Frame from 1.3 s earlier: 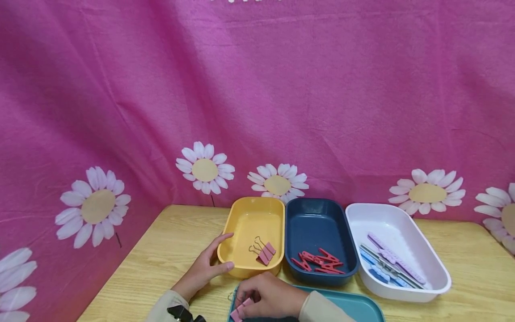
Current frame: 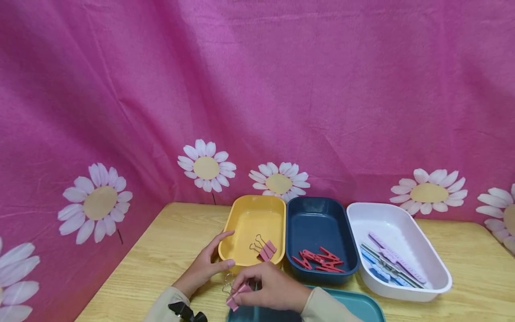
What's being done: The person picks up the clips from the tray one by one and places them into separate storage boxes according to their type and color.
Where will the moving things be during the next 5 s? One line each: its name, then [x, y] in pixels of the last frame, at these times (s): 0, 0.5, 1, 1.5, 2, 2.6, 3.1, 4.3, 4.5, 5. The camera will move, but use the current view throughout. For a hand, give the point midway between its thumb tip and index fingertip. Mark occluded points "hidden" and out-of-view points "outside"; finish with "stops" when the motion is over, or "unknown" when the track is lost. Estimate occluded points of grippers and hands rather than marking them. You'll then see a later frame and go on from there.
pair of pink binder clips: [238, 296] [242, 282] [249, 270] [256, 259] [261, 253] [264, 252] [265, 253] [262, 256] [261, 257] [250, 255]
right hand: [238, 290] [242, 276] [248, 264] [255, 254] [261, 247] stops

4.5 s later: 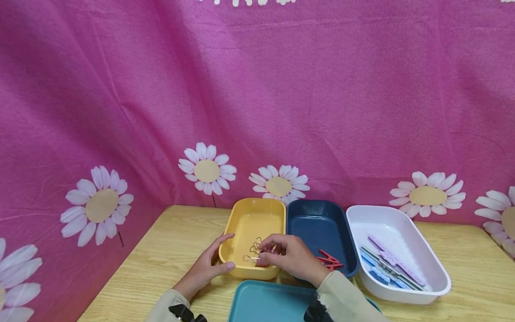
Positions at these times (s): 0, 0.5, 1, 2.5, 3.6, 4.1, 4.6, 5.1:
pair of pink binder clips: [262, 259] [251, 257] stops
right hand: [263, 249] [263, 249] [264, 247] [250, 271] [245, 304] [243, 313] outside outside

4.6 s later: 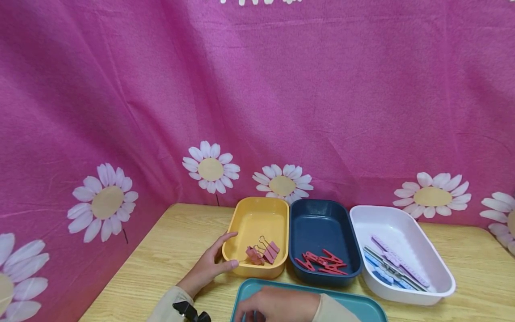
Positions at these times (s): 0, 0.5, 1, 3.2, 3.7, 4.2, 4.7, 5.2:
pink binder clip: hidden hidden hidden hidden hidden hidden [241, 313] [246, 300]

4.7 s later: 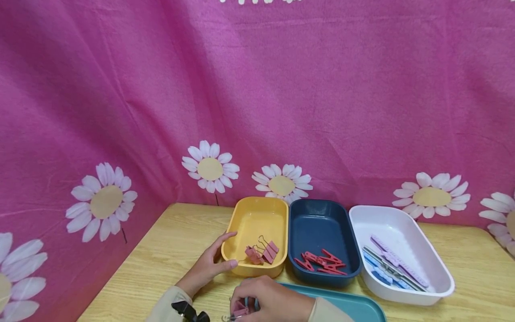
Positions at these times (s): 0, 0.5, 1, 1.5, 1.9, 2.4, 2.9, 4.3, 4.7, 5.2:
pink binder clip: [241, 313] [245, 300] [254, 280] [262, 268] [267, 259] [272, 252] [275, 248] [272, 250] [266, 261] [266, 261]
right hand: [236, 309] [240, 296] [249, 279] [256, 265] [261, 257] [268, 251] [271, 245] stops

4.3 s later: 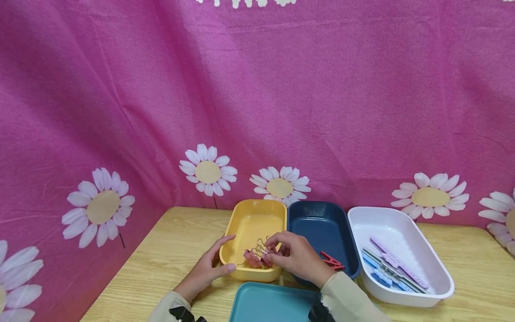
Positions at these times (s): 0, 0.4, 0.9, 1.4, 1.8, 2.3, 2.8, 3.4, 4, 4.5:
pink binder clip: [270, 253] [264, 264] stops
right hand: [269, 248] [268, 247] [268, 248] [269, 248] [268, 249] [269, 248] [269, 250] [267, 250] [265, 255] [264, 267]

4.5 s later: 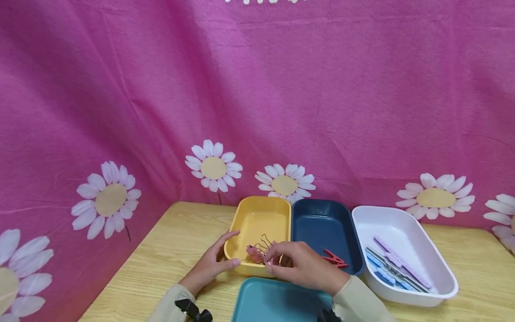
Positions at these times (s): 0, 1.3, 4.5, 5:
right hand: [268, 263] [267, 291] [491, 209] [489, 211]

